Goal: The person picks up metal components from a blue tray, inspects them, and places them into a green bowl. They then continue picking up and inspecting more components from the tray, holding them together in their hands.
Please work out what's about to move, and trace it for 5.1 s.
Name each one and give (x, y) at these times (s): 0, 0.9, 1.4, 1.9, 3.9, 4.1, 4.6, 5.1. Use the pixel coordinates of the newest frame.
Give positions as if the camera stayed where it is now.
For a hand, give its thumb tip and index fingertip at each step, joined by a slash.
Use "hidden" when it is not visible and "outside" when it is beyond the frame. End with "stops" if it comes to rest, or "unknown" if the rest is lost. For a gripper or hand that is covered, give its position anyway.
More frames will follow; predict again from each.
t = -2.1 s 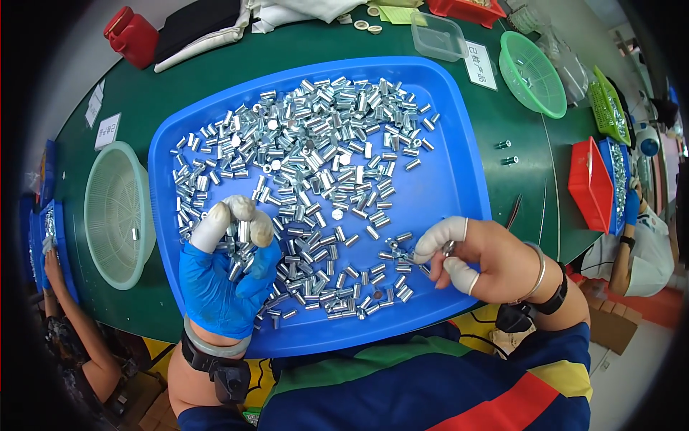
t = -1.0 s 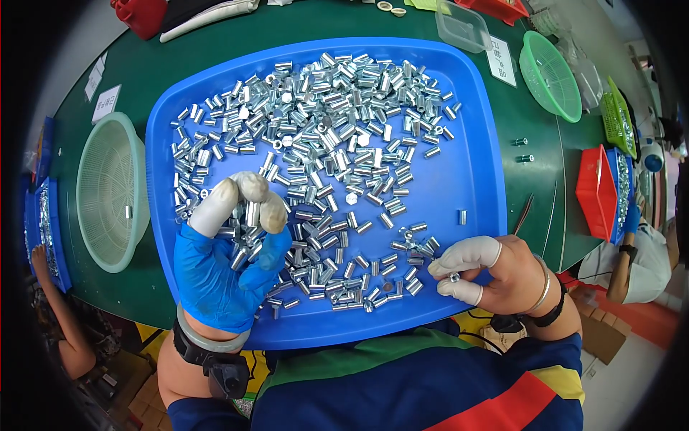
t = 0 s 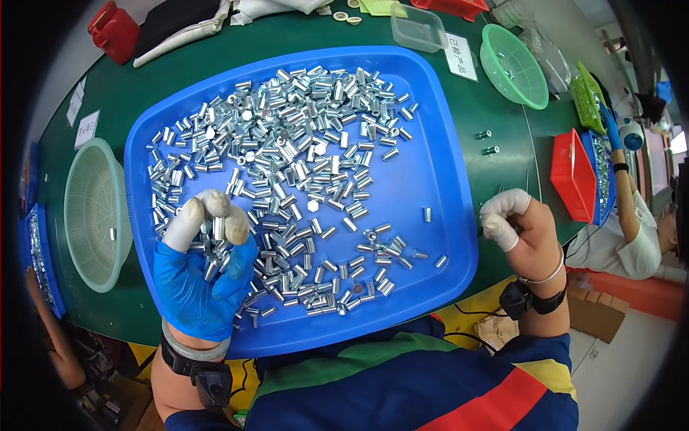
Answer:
first handful of silver metal sleeves: (214, 247) (218, 244) (220, 242) (227, 250) (263, 270) (260, 269) (267, 270) (285, 274)
silver metal sleeve: (449, 262) (483, 253) (481, 254) (474, 259) hidden hidden hidden hidden
left hand: (189, 203)/(214, 200) (190, 201)/(214, 204) (192, 199)/(216, 204) (200, 205)/(226, 209) (238, 214)/(280, 234) (237, 213)/(278, 237) (245, 222)/(287, 231) (270, 228)/(309, 243)
right hand: (482, 223)/(487, 221) (483, 259)/(483, 243) (481, 262)/(482, 246) (474, 265)/(475, 249) (376, 276)/(376, 255) (375, 266)/(379, 252) (380, 263)/(381, 254) (387, 292)/(380, 277)

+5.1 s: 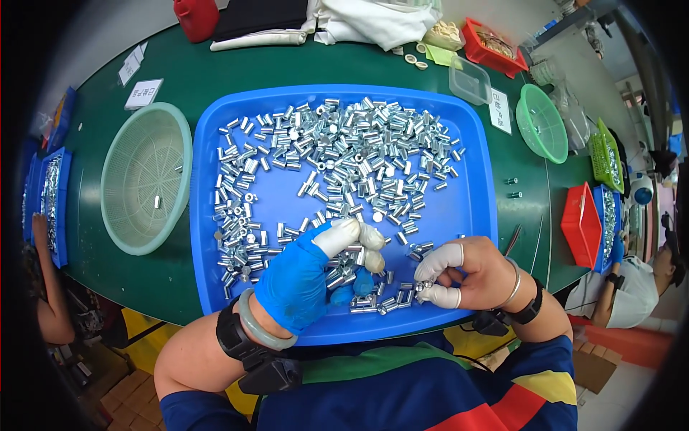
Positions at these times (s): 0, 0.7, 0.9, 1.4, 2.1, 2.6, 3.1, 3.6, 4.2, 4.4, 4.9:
first handful of silver metal sleeves: (344, 267) (351, 263) (341, 242) (103, 210) (164, 176) stops
left hand: (346, 224)/(375, 243) (353, 207)/(386, 224) (338, 189)/(365, 203) (100, 175)/(111, 164) (171, 153)/(173, 142) (149, 189)/(155, 165) (161, 241)/(151, 218) (269, 293)/(263, 253) (335, 307)/(344, 289) (343, 304)/(352, 291) (349, 306)/(359, 292)
right hand: (425, 295)/(422, 282) (363, 282)/(348, 248) (392, 280)/(382, 248) (374, 283)/(362, 266) (361, 293)/(348, 283) (362, 302)/(349, 290) (363, 306)/(348, 292) (389, 277)/(374, 247) (412, 303)/(414, 292) (394, 311)/(403, 300) (387, 311)/(396, 303)

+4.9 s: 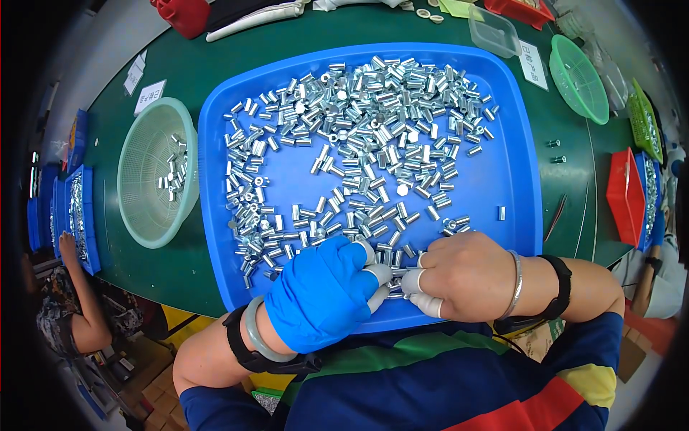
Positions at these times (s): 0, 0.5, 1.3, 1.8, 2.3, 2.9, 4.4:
second handful of silver metal sleeves: hidden hidden hidden (392, 282) (393, 288) (395, 293) (327, 264)
left hand: (377, 292)/(386, 277) (373, 288)/(382, 276) (389, 290)/(387, 270) (408, 258)/(411, 264) (377, 273)/(365, 258) (389, 305)/(400, 281) (330, 225)/(344, 251)
right hand: (418, 296)/(428, 288) (421, 300)/(424, 287) (456, 276)/(451, 265) (419, 293)/(415, 278) (416, 271)/(416, 260) (411, 311)/(410, 291) (437, 251)/(435, 246)

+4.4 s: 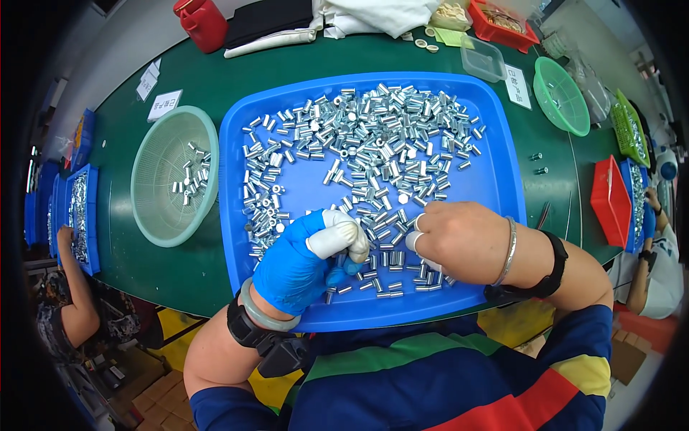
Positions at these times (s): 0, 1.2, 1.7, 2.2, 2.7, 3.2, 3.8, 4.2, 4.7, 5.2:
second handful of silver metal sleeves: (339, 260) (360, 271) (351, 265) (345, 261) (345, 265) (344, 267) (346, 266) (360, 274) (361, 268) (342, 257)
left hand: (343, 225)/(353, 248) (370, 238)/(391, 248) (360, 226)/(382, 256) (353, 223)/(366, 248) (360, 229)/(374, 245) (360, 229)/(374, 248) (361, 230)/(377, 246) (374, 241)/(395, 253) (368, 230)/(392, 261) (337, 223)/(352, 260)
right hand: (432, 254)/(431, 249) (421, 285)/(416, 275) (429, 256)/(423, 241) (446, 267)/(445, 257) (441, 260)/(442, 250) (452, 257)/(454, 244) (439, 265)/(437, 256) (444, 280)/(443, 271) (426, 257)/(418, 232) (484, 245)/(483, 235)

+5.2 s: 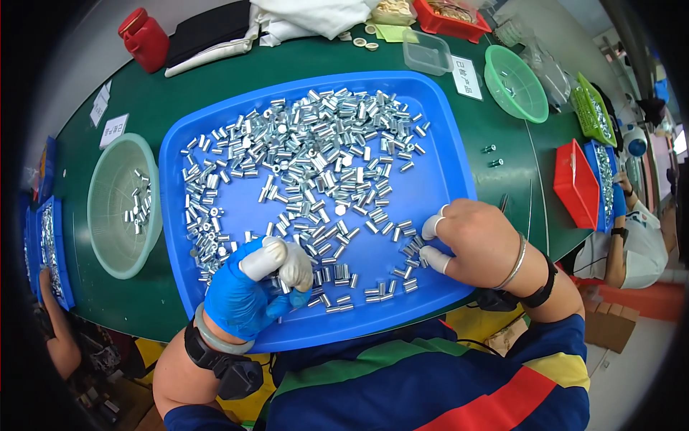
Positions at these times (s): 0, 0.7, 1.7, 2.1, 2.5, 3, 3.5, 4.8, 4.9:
second handful of silver metal sleeves: (280, 280) (279, 278) (278, 278) (278, 279) (281, 281) (296, 289) (287, 281) (288, 288) (287, 288)
few silver metal sleeves: hidden hidden (419, 239) (430, 255) (442, 263) (419, 267) hidden hidden hidden
left hand: (271, 245)/(291, 281) (271, 242)/(289, 269) (279, 239)/(294, 264) (279, 241)/(301, 263) (276, 250)/(295, 271) (297, 253)/(328, 271) (284, 240)/(314, 260) (287, 250)/(304, 269) (288, 251)/(305, 268)
right hand: (438, 248)/(435, 238) (429, 251)/(403, 242) (425, 250)/(417, 238) (427, 266)/(423, 247) (437, 279)/(432, 256) (416, 289)/(406, 265) (377, 261)/(368, 226) (421, 255)/(412, 248) (421, 255)/(411, 249)

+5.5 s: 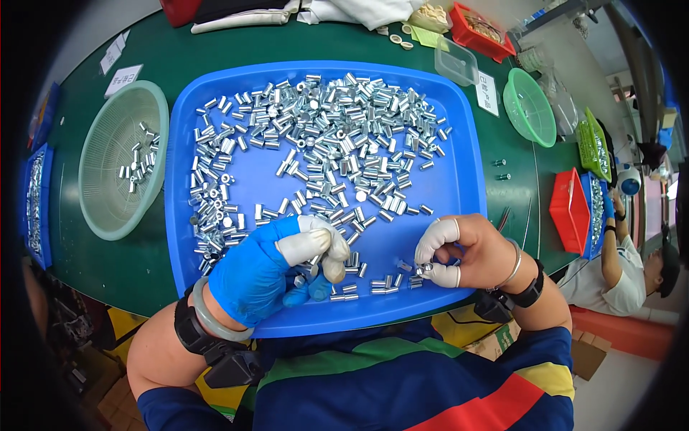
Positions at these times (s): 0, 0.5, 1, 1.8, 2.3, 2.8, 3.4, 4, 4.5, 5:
second handful of silver metal sleeves: (307, 272) (326, 273) (315, 274) (314, 268) (326, 280) (313, 268) (312, 262) (312, 267) stops
left hand: (319, 233)/(338, 253) (333, 236)/(358, 259) (320, 239)/(334, 258) (316, 229)/(338, 245) (336, 245)/(356, 261) (314, 230)/(338, 250) (308, 226)/(330, 244) (311, 232)/(332, 245) unknown
right hand: (428, 276)/(423, 263) (389, 297)/(379, 279) (460, 260)/(442, 250) (437, 268)/(428, 261) (418, 287)/(415, 274) (465, 207)/(464, 182) (463, 235)/(452, 220) (447, 230)/(451, 225) (454, 251)/(464, 242) (444, 260)/(453, 245)

